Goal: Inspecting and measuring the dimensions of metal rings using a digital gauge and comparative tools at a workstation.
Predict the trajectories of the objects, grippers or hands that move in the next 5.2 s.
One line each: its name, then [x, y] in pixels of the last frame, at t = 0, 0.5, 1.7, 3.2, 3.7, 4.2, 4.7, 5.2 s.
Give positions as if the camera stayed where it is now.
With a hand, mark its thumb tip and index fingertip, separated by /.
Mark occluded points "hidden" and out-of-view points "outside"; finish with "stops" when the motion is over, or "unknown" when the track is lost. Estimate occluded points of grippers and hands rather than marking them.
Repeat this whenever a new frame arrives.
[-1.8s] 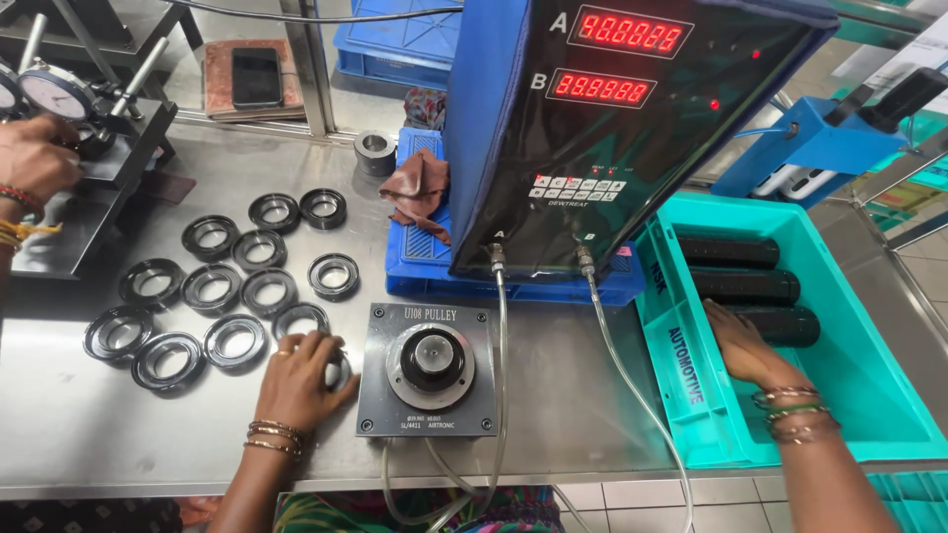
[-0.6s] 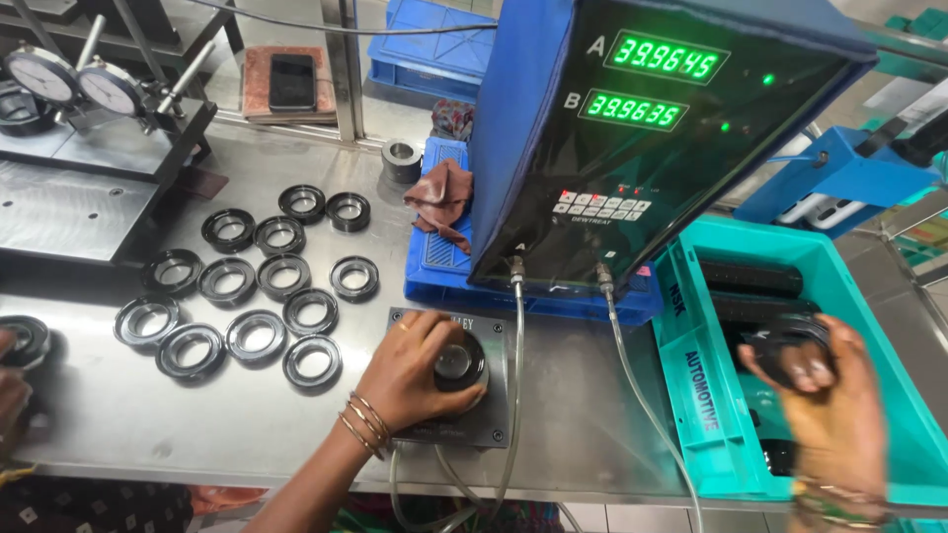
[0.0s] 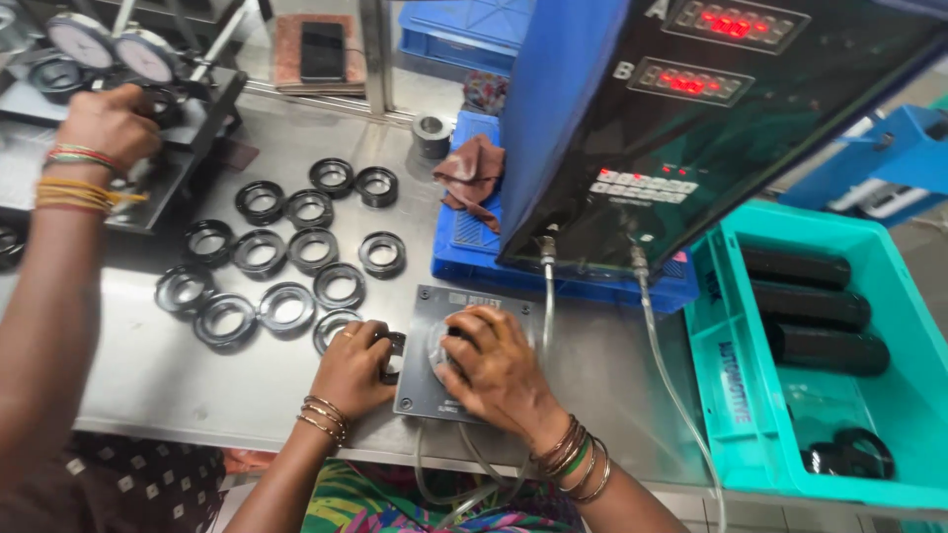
black metal ring: [388, 357] [257, 305] stops
black metal ring: [462, 343] [479, 342] [382, 298] [328, 300] [315, 300] stops
black metal ring: hidden hidden [458, 347] [474, 341] [474, 341] [483, 342] [479, 322] [355, 331]
black metal ring: hidden hidden hidden hidden hidden hidden [819, 423] [499, 339]
black metal ring: hidden hidden hidden hidden hidden hidden [822, 437] [530, 341]
left hand: [402, 376]/[381, 360] [423, 322]/[403, 308] [417, 318]/[366, 313] [356, 317]/[318, 314] [380, 319]/[361, 303] [500, 378]/[494, 312] [507, 347]/[481, 288] [387, 351]/[361, 320]
right hand: [444, 364]/[452, 340] [802, 418]/[785, 387] [446, 372]/[453, 329] [857, 385]/[861, 384] [763, 425]/[749, 390] [781, 427]/[787, 426] [808, 422]/[809, 392] [506, 366]/[525, 324]

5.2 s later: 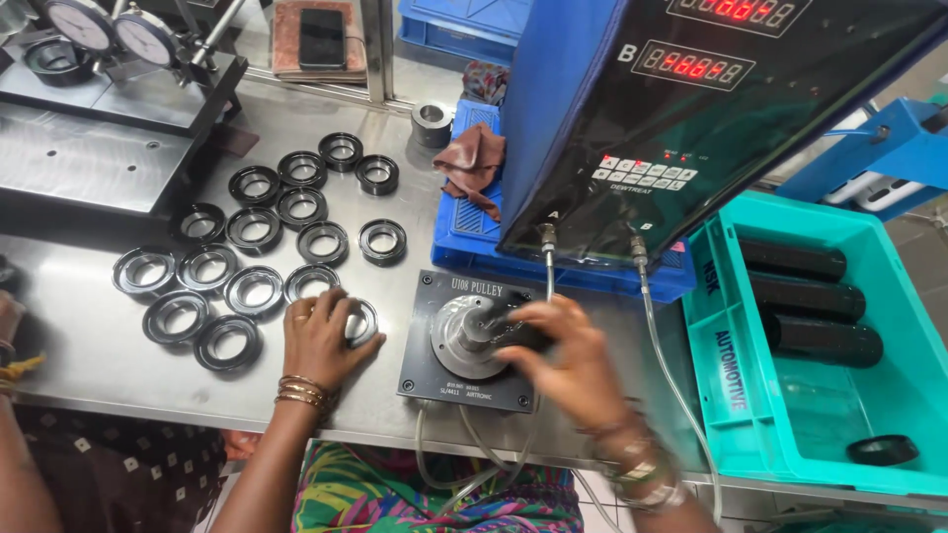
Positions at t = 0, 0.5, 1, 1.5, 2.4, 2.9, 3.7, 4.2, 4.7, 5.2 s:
black metal ring: [496, 326] [479, 339] [474, 332] [477, 332] [382, 285] [386, 277] [352, 257] stops
black metal ring: [526, 333] [519, 313] [671, 351] [628, 349] [446, 334] [459, 329] [478, 335] [465, 315] [385, 309] [390, 301]
black metal ring: [883, 449] [883, 449] [883, 449] [883, 449] [810, 439] [799, 438] [886, 400] [542, 335] [458, 333] [454, 336]
left hand: [384, 342]/[358, 311] [499, 344]/[474, 295] [454, 364]/[449, 298] [498, 377]/[486, 301] [398, 292]/[364, 302] [396, 298]/[374, 280] [479, 375]/[478, 296] [492, 341]/[456, 310] [394, 319]/[361, 325] [394, 327]/[367, 302]
right hand: [503, 355]/[521, 313] [509, 328]/[526, 308] [726, 338]/[703, 352] [667, 338]/[662, 337] [441, 355]/[459, 311] [781, 431]/[778, 429] [921, 379]/[895, 407] [530, 341]/[549, 331] [486, 355]/[505, 309] [794, 330]/[792, 299]

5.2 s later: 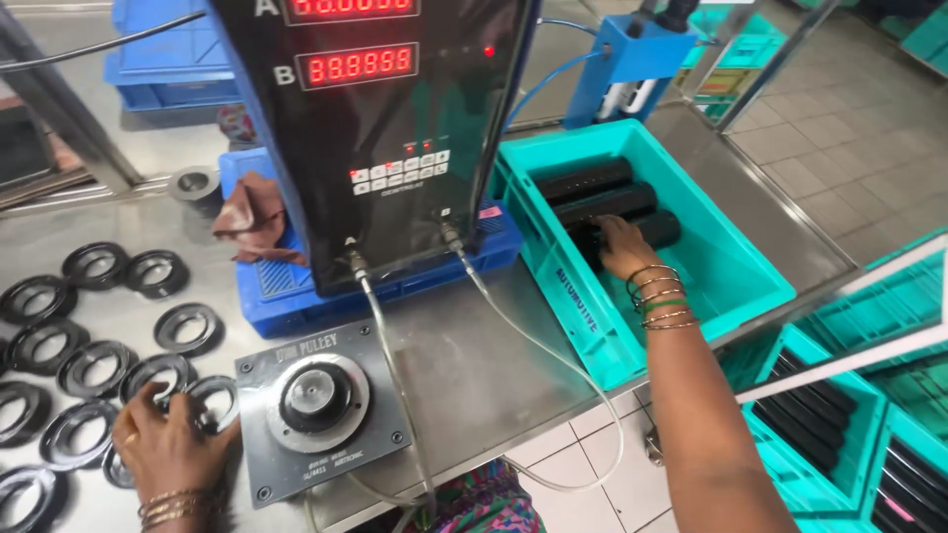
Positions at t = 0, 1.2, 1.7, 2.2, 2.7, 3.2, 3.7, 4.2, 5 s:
black metal ring: [212, 404] [165, 393] stops
black metal ring: [315, 397] [289, 409] [156, 459] [146, 451] outside stops
black metal ring: hidden [553, 272] [301, 393] [302, 396] [327, 384] [309, 394] [315, 398] [294, 381] [154, 430]
black metal ring: hidden [577, 258] [310, 376] [311, 377] [387, 340] [474, 319] [482, 319] [394, 351] [312, 393]
left hand: [240, 424]/[193, 415] [346, 415]/[305, 363] [231, 436]/[175, 455] [233, 429]/[183, 424] [362, 400]/[318, 353] [309, 439]/[260, 367] [335, 438]/[315, 367] [321, 398]/[257, 407] [199, 414]/[170, 410]
right hand: [605, 244]/[593, 218] [564, 272]/[579, 242] [309, 438]/[272, 432] [319, 430]/[267, 440] [370, 343]/[367, 318] [495, 290]/[490, 316] [494, 304]/[493, 301] [359, 372]/[379, 348] [638, 192]/[616, 180]

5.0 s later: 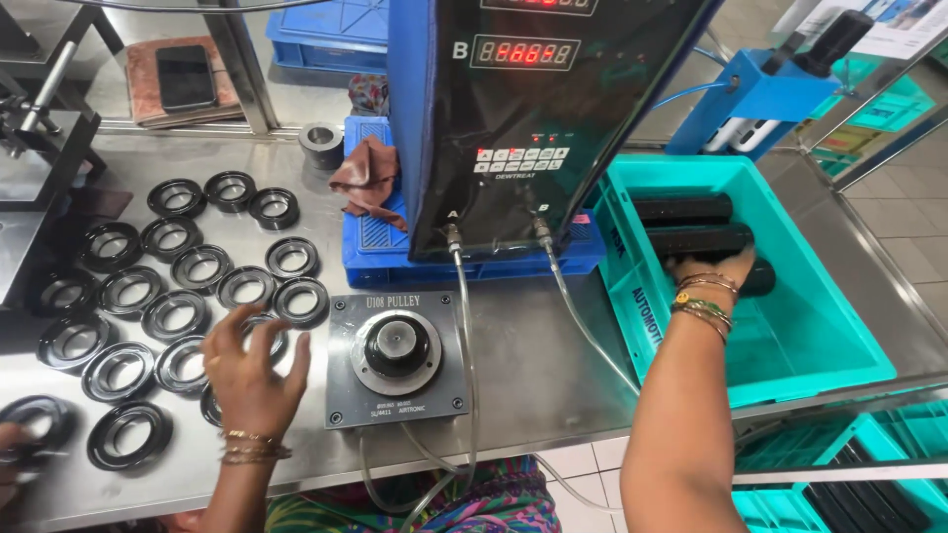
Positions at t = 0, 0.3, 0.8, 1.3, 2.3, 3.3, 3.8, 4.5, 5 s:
black metal ring: [396, 345] [396, 345] [404, 348] [399, 359] [289, 396] [167, 397] stops
black metal ring: hidden hidden [741, 276] [747, 288] [382, 343] [405, 356] [399, 354] [292, 387] [267, 366]
black metal ring: hidden hidden hidden [750, 276] [388, 322] [570, 321] [546, 327] [389, 354] [391, 353]
black metal ring: hidden hidden hidden hidden hidden [592, 322] [570, 324] [393, 341] [485, 312]
black metal ring: hidden hidden hidden hidden hidden [614, 323] [591, 324] [394, 335] [506, 309]
left hand: [304, 339]/[284, 329] [346, 337]/[330, 323] [435, 370]/[402, 311] [432, 383]/[406, 321] [334, 401]/[302, 372] [442, 382]/[409, 312] [429, 386]/[399, 321] [321, 396]/[275, 408] [301, 381]/[259, 366]
right hand: [748, 234]/[725, 218] [699, 277]/[716, 298] [691, 294]/[714, 287] [791, 254]/[776, 249] [379, 386]/[350, 353] [593, 317]/[610, 301] [560, 321]/[578, 300] [388, 380]/[351, 371] [486, 311]/[491, 287]

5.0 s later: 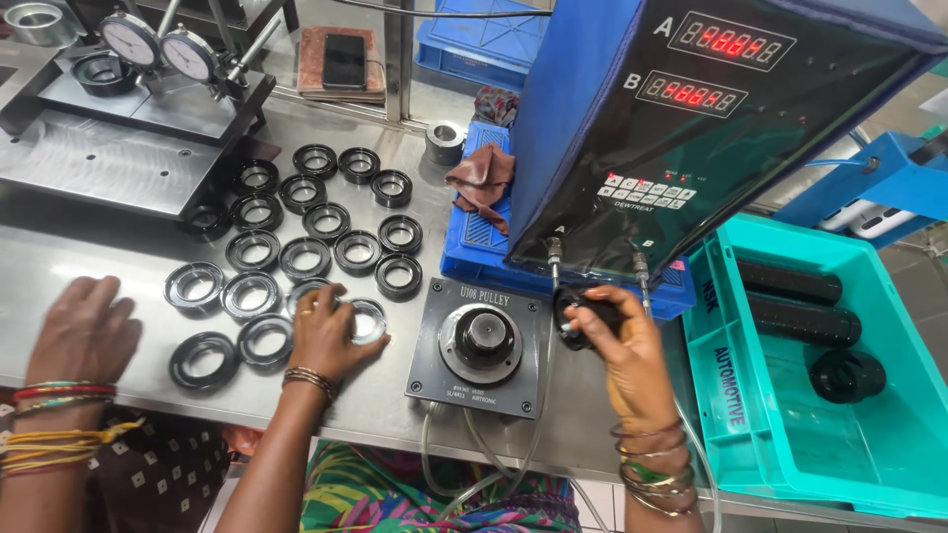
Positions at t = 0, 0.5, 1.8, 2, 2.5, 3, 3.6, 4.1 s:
black metal ring: [483, 335] [489, 333] [390, 332] [387, 315] [365, 280] stops
black metal ring: [578, 318] [600, 321] [471, 338] [468, 340] [480, 340] [485, 340] [353, 330] hidden
black metal ring: [601, 320] [632, 321] [460, 336] [520, 328] [599, 323] [593, 325] [465, 343] [519, 329]
black metal ring: [840, 376] [840, 376] [840, 376] [840, 376] [840, 376] [840, 376] [840, 376] [855, 364]
left hand: [385, 342]/[353, 319] [360, 298]/[375, 288] [413, 353]/[380, 340] [407, 337]/[378, 320] [509, 373]/[491, 307] [507, 370]/[491, 311] [380, 344]/[342, 335] [498, 340]/[481, 308]
right hand: [582, 317]/[590, 296] [616, 319]/[626, 301] [476, 354]/[480, 326] [551, 320]/[569, 291] [635, 302]/[646, 297] [597, 307]/[614, 302] [447, 369]/[462, 346] [904, 352]/[868, 348]

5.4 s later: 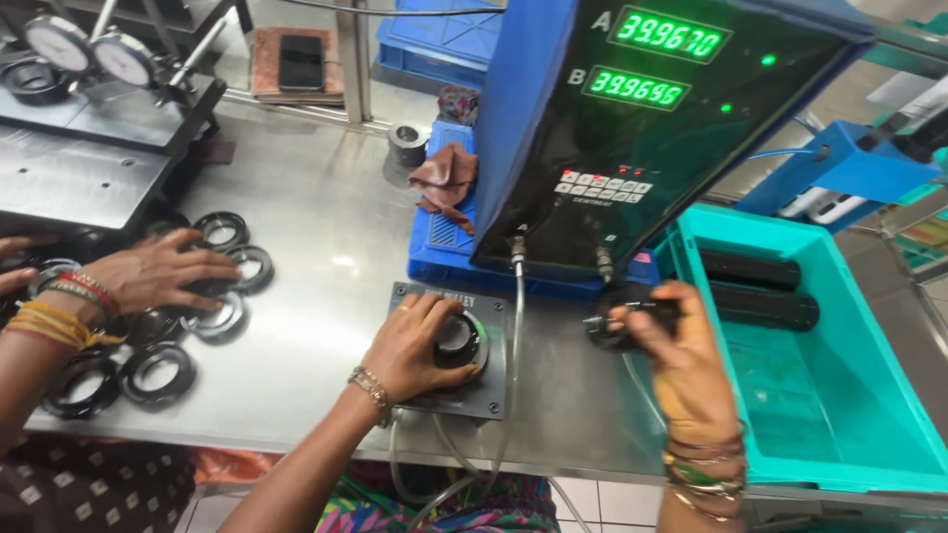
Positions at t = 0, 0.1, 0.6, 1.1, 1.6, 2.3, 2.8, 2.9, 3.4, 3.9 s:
black metal ring: [453, 339] [444, 331] [311, 338] [253, 340] stops
black metal ring: [610, 320] [560, 323] [443, 337] [453, 341] [474, 341] [364, 298] [328, 340] [326, 337] [321, 340] [316, 343]
black metal ring: [634, 318] [582, 321] [452, 325] [544, 326] [576, 345] [479, 321] [454, 342] [454, 342] [459, 337] [453, 330]
black metal ring: [659, 317] [603, 317] [455, 317] [567, 324] [597, 341] [495, 312] [505, 328] [548, 326] [617, 341] [576, 333]
left hand: [474, 369]/[458, 306] [480, 352]/[457, 304] [346, 348]/[307, 332] [484, 379]/[466, 307] [495, 393]/[478, 308] [397, 311]/[350, 312] [357, 350]/[329, 329] [362, 338]/[340, 316] [456, 379]/[444, 303] [477, 361]/[456, 307]
right hand: [637, 318]/[657, 292] [565, 322]/[587, 296] [443, 356]/[413, 334] [553, 324]/[565, 302] [591, 343]/[598, 322] [473, 342]/[477, 317] [497, 334]/[510, 313] [547, 322]/[563, 297] [637, 326]/[643, 320] [707, 351]/[656, 363]

